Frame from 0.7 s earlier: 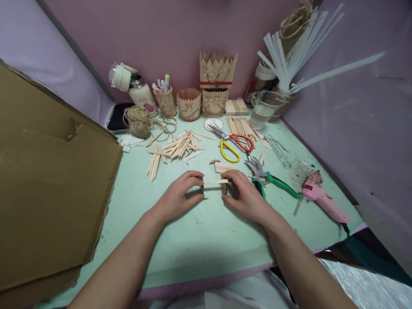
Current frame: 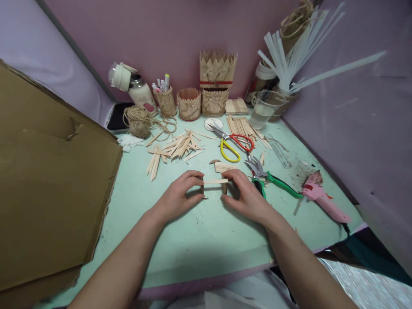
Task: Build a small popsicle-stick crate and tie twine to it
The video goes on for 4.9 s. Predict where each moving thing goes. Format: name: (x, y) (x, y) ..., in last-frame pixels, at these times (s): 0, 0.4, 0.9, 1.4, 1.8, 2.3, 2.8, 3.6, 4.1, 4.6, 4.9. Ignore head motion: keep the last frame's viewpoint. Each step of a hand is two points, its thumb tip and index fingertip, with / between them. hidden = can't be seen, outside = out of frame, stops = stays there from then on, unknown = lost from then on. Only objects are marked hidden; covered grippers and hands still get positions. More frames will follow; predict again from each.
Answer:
pink hot glue gun: (321, 198) (321, 198) (321, 198) (321, 198) (321, 198) (321, 198) (321, 198) (319, 193) (302, 197) (276, 203) (270, 201)
left hand: (202, 195)/(205, 187) (202, 195)/(205, 186) (203, 195)/(204, 182) (203, 196)/(205, 176) (204, 195)/(205, 176) (220, 180)/(222, 176) (221, 182)/(222, 179) (228, 192)/(227, 175) (228, 189)/(226, 178) (231, 191)/(230, 179) (231, 190)/(230, 179)
right hand: (228, 195)/(221, 177) (227, 194)/(221, 177) (227, 195)/(222, 177) (227, 194)/(222, 176) (227, 195)/(222, 175) (262, 199)/(264, 173) (316, 199)/(327, 186) (315, 194)/(316, 191) unknown

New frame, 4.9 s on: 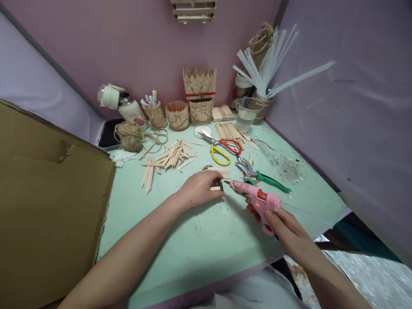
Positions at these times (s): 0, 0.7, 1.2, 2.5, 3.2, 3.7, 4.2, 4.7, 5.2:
pink hot glue gun: (259, 199) (254, 198) (254, 198) (255, 198) (263, 195) (304, 189) (312, 196) stops
right hand: (260, 208)/(255, 222) (258, 206)/(248, 212) (257, 205)/(249, 213) (257, 204)/(251, 215) (264, 203)/(259, 210) (306, 194)/(308, 190) (230, 192)/(226, 176) (219, 195)/(219, 164) (221, 196)/(216, 180)

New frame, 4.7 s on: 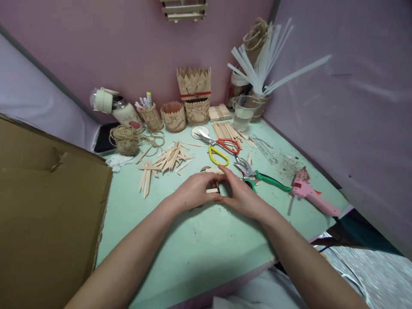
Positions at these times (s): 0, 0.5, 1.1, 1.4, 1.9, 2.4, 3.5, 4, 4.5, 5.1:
left hand: (219, 196)/(228, 181) (225, 190)/(216, 183) (216, 176)/(214, 181) (217, 178)/(215, 181) (218, 180)/(216, 180) (219, 181)/(215, 180) (201, 205)/(198, 187) (202, 209)/(198, 187) (212, 196)/(213, 187) (212, 191)/(215, 191)
right hand: (217, 197)/(217, 165) (219, 199)/(214, 182) (218, 202)/(214, 185) stops

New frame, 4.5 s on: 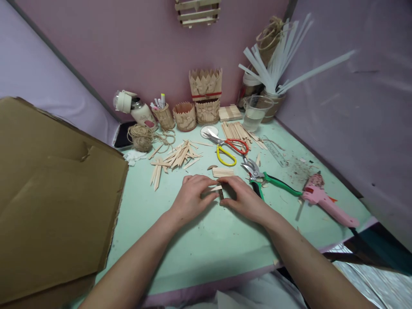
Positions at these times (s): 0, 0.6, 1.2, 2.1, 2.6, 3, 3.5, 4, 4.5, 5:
left hand: (218, 193)/(219, 184) (218, 189)/(221, 188) (207, 206)/(204, 174) (207, 208)/(206, 180) (195, 201)/(199, 191) (198, 200)/(201, 192) (198, 201)/(201, 192) (199, 202)/(202, 191) (203, 206)/(197, 177) (202, 204)/(197, 178)
right hand: (222, 200)/(217, 182) (222, 201)/(218, 182) (223, 199)/(217, 182) (222, 201)/(217, 179) (228, 194)/(220, 187) (228, 193)/(219, 191) (226, 192)/(221, 189) (228, 192)/(221, 188) (226, 196)/(224, 181) (224, 199)/(221, 180)

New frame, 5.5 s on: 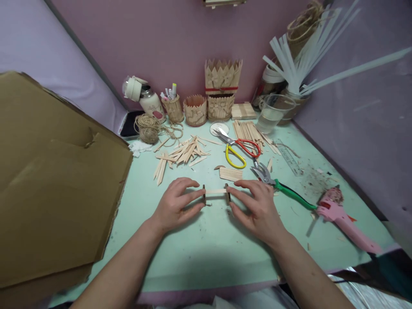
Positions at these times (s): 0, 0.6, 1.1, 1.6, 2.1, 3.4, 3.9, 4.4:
short flat popsicle stick: hidden hidden hidden hidden hidden (223, 204) (225, 218) (230, 219)
left hand: (200, 202)/(207, 192) (201, 202)/(208, 193) (201, 202)/(208, 193) (187, 188)/(193, 181) (196, 195)/(194, 193) (208, 221)/(214, 220) (213, 215)/(213, 212) (218, 223)/(225, 218)
right hand: (233, 200)/(228, 190) (232, 199)/(226, 191) (233, 200)/(227, 192) (255, 183)/(250, 183) (244, 179)/(244, 184) (245, 215)/(239, 212) (247, 220)/(239, 221) (242, 222)/(236, 224)

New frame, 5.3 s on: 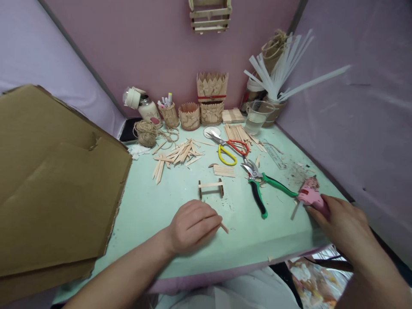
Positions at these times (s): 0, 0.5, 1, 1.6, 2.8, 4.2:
pink hot glue gun: (313, 199) (324, 195) (291, 207) (256, 219) (253, 217) (259, 217)
short flat popsicle stick: (223, 227) (206, 216) (185, 183) (192, 189) (194, 190) (201, 198)
left hand: (217, 225)/(225, 221) (204, 213)/(209, 212) (186, 181)/(185, 179) (194, 189)/(193, 188) (197, 190)/(195, 189) (204, 198)/(203, 196)
right hand: (306, 204)/(315, 205) (315, 200)/(324, 207) (294, 214)/(272, 204) (257, 231)/(240, 227) (255, 228)/(239, 228) (256, 231)/(236, 228)

